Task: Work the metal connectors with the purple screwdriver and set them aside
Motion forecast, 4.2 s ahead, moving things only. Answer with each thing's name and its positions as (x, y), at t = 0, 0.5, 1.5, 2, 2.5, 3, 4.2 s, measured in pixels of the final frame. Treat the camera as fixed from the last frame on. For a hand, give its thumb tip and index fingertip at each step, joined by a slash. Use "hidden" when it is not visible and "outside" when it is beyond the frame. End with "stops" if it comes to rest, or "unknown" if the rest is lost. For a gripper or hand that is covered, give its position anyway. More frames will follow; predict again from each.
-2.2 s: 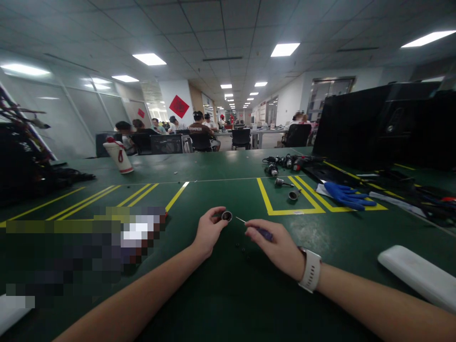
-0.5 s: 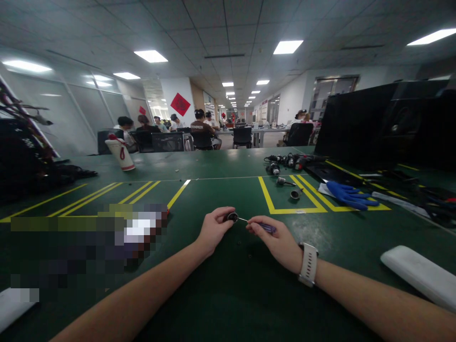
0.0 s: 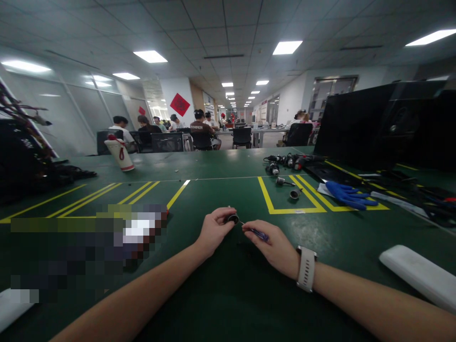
purple screwdriver: (254, 232) (253, 235) (275, 249) (272, 280) (271, 282) (270, 283) (263, 234)
round metal connector: (233, 219) (232, 218) (235, 256) (232, 256) (230, 255) (231, 258) (232, 252)
left hand: (235, 223)/(236, 212) (235, 221)/(236, 211) (242, 254)/(242, 239) (240, 254)/(239, 240) (238, 253)/(237, 240) (238, 253)/(239, 241) (233, 255)/(236, 240)
right hand: (248, 233)/(240, 230) (247, 237)/(239, 234) (256, 243)/(259, 270) (255, 273)/(253, 291) (255, 273)/(252, 290) (257, 277)/(253, 294) (255, 223)/(260, 237)

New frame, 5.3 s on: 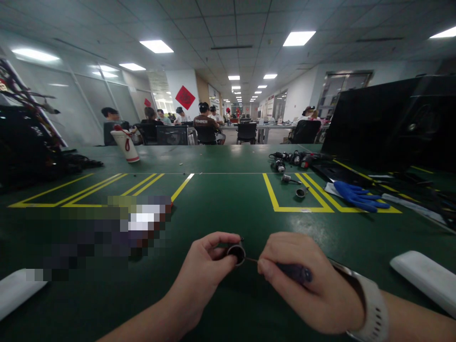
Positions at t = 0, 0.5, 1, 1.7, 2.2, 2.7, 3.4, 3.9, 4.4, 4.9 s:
purple screwdriver: (282, 269) (279, 265) (279, 274) (267, 301) (266, 298) (265, 298) (274, 299) (265, 227) (261, 235) (266, 235)
round metal connector: (237, 255) (236, 253) (235, 252) (233, 250) (232, 248) (231, 250) (231, 251) (226, 243) (229, 246) (230, 243)
left hand: (244, 258)/(242, 240) (243, 257)/(242, 241) (241, 255)/(241, 238) (239, 251)/(239, 235) (238, 248)/(239, 234) (236, 244)/(239, 234) (236, 244)/(240, 238) (228, 239)/(232, 232) (230, 243)/(234, 233) (231, 242)/(234, 231)
right hand: (265, 264)/(265, 287) (262, 263)/(264, 284) (261, 269)/(265, 291) (255, 290)/(252, 302) (253, 289)/(246, 295) (257, 292)/(246, 298) (264, 294)/(254, 306) (258, 221)/(257, 234) (249, 236)/(253, 248) (256, 225)/(263, 238)

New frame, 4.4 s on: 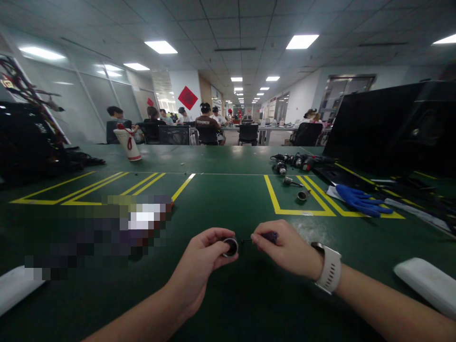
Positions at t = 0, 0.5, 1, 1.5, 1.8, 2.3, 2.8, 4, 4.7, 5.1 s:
purple screwdriver: (262, 237) (267, 237) (277, 249) (268, 298) (259, 303) (264, 300) (265, 289) (262, 283) (265, 287) (292, 206)
round metal connector: (230, 247) (231, 244) (231, 244) (232, 249) (233, 249) (233, 250) (231, 249) (233, 251) (233, 253) (230, 229)
left hand: (231, 244)/(236, 234) (232, 244)/(235, 232) (235, 244)/(237, 231) (241, 248)/(239, 234) (240, 249)/(242, 236) (238, 249)/(242, 236) (237, 249)/(240, 237) (238, 249)/(242, 238) (238, 249)/(242, 238) (230, 228)/(233, 219)
right hand: (250, 238)/(254, 250) (258, 227)/(265, 240) (261, 247)/(259, 264) (256, 290)/(249, 295) (249, 288)/(249, 303) (251, 288)/(248, 299) (266, 288)/(255, 296) (257, 286)/(262, 308) (266, 287)/(267, 316) (287, 208)/(285, 210)

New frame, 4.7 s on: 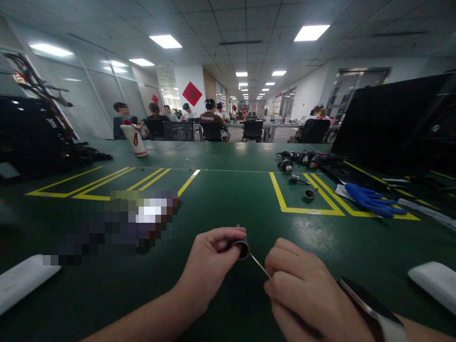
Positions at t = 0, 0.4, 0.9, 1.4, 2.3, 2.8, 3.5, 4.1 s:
purple screwdriver: (276, 287) (302, 204) (275, 218) (231, 211) (287, 267) (286, 272) (289, 272) (282, 255)
round metal connector: (241, 250) (237, 226) (226, 217) (198, 216) (215, 233) (223, 244) (227, 249) (231, 256)
left hand: (247, 246)/(250, 235) (237, 224)/(240, 215) (225, 218)/(227, 209) (196, 216)/(199, 208) (215, 234)/(217, 222) (224, 242)/(227, 231) (227, 247)/(230, 236) (232, 258)/(235, 238)
right hand: (278, 286)/(280, 317) (297, 206)/(295, 208) (267, 218)/(268, 217) (226, 220)/(221, 213) (274, 268)/(263, 268) (271, 271)/(272, 287) (274, 270)/(279, 291) (279, 244)/(276, 259)

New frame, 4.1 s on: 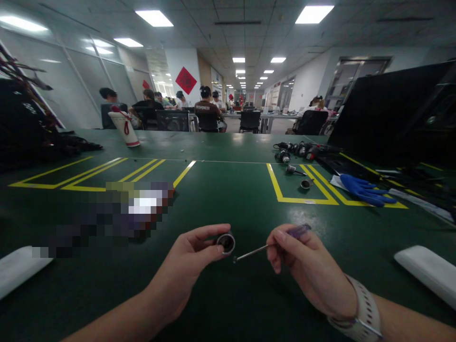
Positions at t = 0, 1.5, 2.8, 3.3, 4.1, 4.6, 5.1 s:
purple screwdriver: (276, 242) (276, 282) hidden hidden (308, 220) (307, 216) hidden
round metal connector: (226, 244) (228, 253) (227, 253) (228, 251) (265, 208) (299, 181) (285, 181)
left hand: (228, 246)/(230, 227) (232, 259)/(238, 245) (231, 254)/(236, 245) (231, 252)/(233, 243) (269, 210)/(274, 200) (306, 181)/(304, 176) (327, 203)/(337, 198)
right hand: (274, 231)/(271, 246) (261, 286)/(250, 294) unknown

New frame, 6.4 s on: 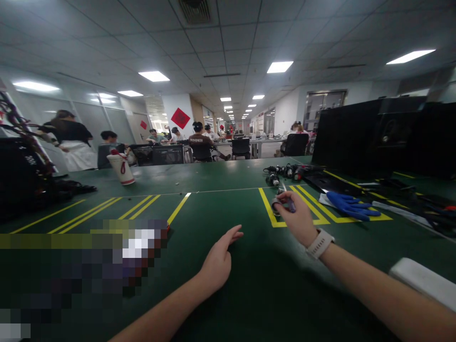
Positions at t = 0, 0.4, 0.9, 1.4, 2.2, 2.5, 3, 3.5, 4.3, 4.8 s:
purple screwdriver: (285, 200) (250, 257) (252, 224) (267, 204) (286, 209) (284, 205) (286, 204) outside (264, 279) (261, 284)
round metal connector: (276, 210) (276, 210) (276, 210) (263, 206) (282, 211) (280, 212) (276, 213) (268, 213) stops
round metal connector: (287, 206) (235, 269) (226, 277) (231, 277) (239, 292) (242, 298) (230, 273) (202, 251) (207, 249) (218, 260)
left hand: (228, 255)/(240, 228) (235, 283)/(237, 254) (228, 278)/(228, 262) (234, 289)/(234, 265) (234, 304)/(246, 280) (238, 308)/(251, 289) (232, 287)/(231, 261) (200, 254)/(201, 245) (205, 253)/(207, 242) (219, 262)/(218, 248)
right hand: (277, 206)/(278, 201) (244, 276)/(237, 264) (245, 234)/(241, 223) (263, 207)/(263, 201) (286, 215)/(281, 208) (286, 216)/(279, 210) (279, 207)/(277, 200) outside (252, 257)/(259, 287) (236, 276)/(254, 307)

